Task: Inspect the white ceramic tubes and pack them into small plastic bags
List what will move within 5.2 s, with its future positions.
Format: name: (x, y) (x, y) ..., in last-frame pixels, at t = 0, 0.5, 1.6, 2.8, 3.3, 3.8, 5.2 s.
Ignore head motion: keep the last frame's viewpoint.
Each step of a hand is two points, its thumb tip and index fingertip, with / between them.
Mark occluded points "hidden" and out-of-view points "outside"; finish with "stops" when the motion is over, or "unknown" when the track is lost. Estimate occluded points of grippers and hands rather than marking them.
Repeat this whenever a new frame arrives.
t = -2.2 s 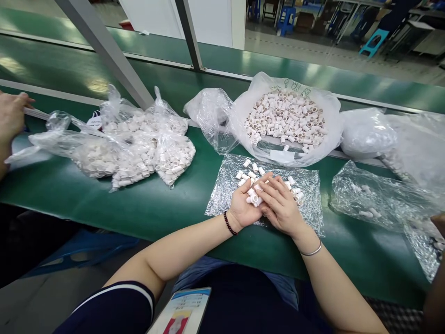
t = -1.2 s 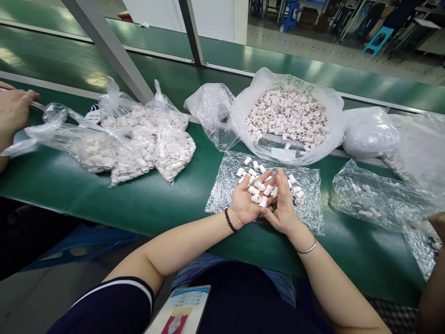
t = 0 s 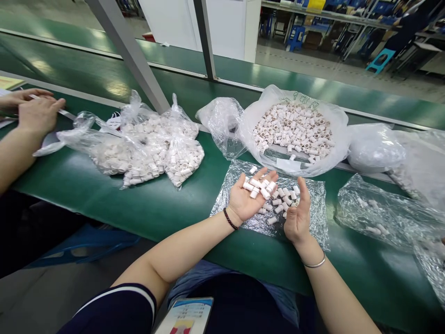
handful of white ceramic tubes: (259, 187) (237, 171) hidden hidden hidden hidden (258, 206)
left hand: (246, 172)/(266, 168) (223, 158)/(238, 152) (250, 169)/(255, 165) (246, 161)/(250, 156) (244, 160)/(249, 156) (241, 155)/(247, 153) (268, 184)/(286, 185)
right hand: (290, 209)/(302, 181) (314, 202)/(325, 183) (302, 202)/(307, 182) (253, 146)/(257, 141) (256, 155)/(260, 148) (288, 153)/(284, 154) (243, 213)/(253, 180)

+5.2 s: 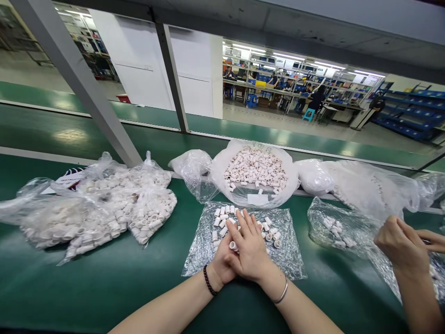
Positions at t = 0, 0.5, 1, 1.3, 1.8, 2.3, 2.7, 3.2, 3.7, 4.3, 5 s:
handful of white ceramic tubes: (234, 246) (231, 247) (236, 244) (230, 228) stops
left hand: (240, 222)/(256, 219) (232, 222)/(250, 218) (231, 220)/(251, 215) (214, 212)/(238, 204) (210, 212)/(238, 204) stops
right hand: (219, 258)/(226, 220) (225, 249)/(220, 226) (238, 269)/(235, 235) (240, 240)/(247, 214) (232, 238)/(240, 214) (243, 234)/(241, 214) (242, 234)/(237, 214) (240, 234)/(243, 212) (236, 238)/(239, 215) (235, 240)/(237, 217) (231, 240)/(238, 215)

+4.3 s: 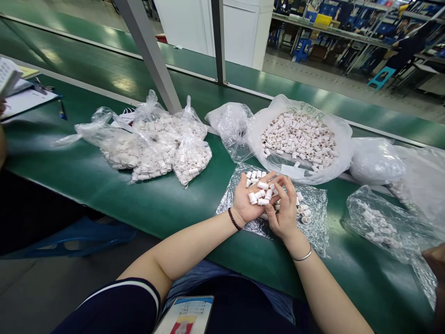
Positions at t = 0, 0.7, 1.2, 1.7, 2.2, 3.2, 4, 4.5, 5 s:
handful of white ceramic tubes: (262, 194) (262, 194) (263, 195) (261, 202) (261, 207) (272, 208) (262, 205) hidden hidden
left hand: (244, 171)/(276, 172) (244, 172)/(275, 172) (247, 174)/(276, 175) (255, 179)/(284, 183) (261, 181)/(286, 185) (272, 192)/(289, 196) (262, 182)/(289, 191) (276, 190)/(296, 199) (276, 191)/(291, 201)
right hand: (267, 205)/(275, 183) (263, 203)/(277, 182) (263, 203)/(276, 181) (253, 215)/(258, 193) (254, 211)/(256, 192) (268, 207)/(270, 207) (258, 210)/(257, 190) (268, 204)/(270, 186) (267, 205)/(264, 189)

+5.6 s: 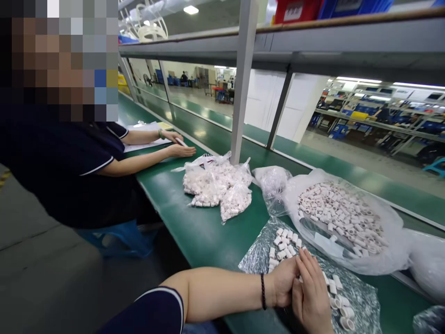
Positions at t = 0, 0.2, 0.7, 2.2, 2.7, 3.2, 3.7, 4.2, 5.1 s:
handful of white ceramic tubes: hidden hidden (277, 231) (296, 252) (296, 251) (298, 259) (295, 262) (293, 269) (275, 232)
left hand: (312, 257)/(318, 266) (309, 256)/(311, 262) (274, 210)/(279, 221) (295, 239)/(308, 237) (296, 239)/(308, 237) (299, 246)/(313, 245) (293, 239)/(308, 249) (294, 241)/(313, 256) (278, 216)/(283, 218)
right hand: (298, 278)/(298, 257) (296, 275)/(294, 255) (325, 266)/(318, 250) (304, 264)/(310, 249) (305, 264)/(312, 252) (314, 265)/(318, 253) (303, 269)/(298, 252) (301, 271)/(293, 257) (327, 260)/(324, 250)

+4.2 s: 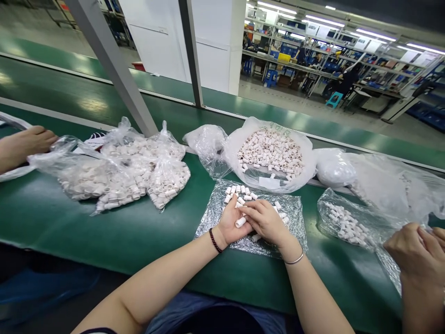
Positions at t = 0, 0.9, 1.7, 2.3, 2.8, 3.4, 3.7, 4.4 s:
handful of white ceramic tubes: (241, 219) (218, 196) hidden hidden hidden hidden hidden hidden
left hand: (238, 195)/(254, 201) (219, 180)/(223, 179) (225, 179)/(229, 181) (230, 180)/(228, 181) (231, 183)/(228, 184) (226, 184)/(227, 186) stops
right hand: (247, 217)/(239, 210) (267, 198)/(264, 191) (265, 200)/(263, 192) (269, 196)/(269, 193) unknown

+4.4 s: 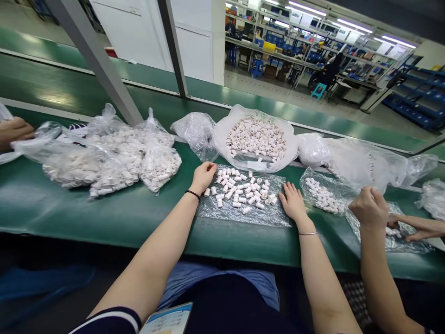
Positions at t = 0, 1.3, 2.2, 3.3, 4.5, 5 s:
right hand: (280, 193)/(282, 184) (270, 195)/(269, 185) (262, 183)/(257, 180) (275, 181)/(275, 184) (264, 207)/(262, 198) (264, 198)/(261, 192)

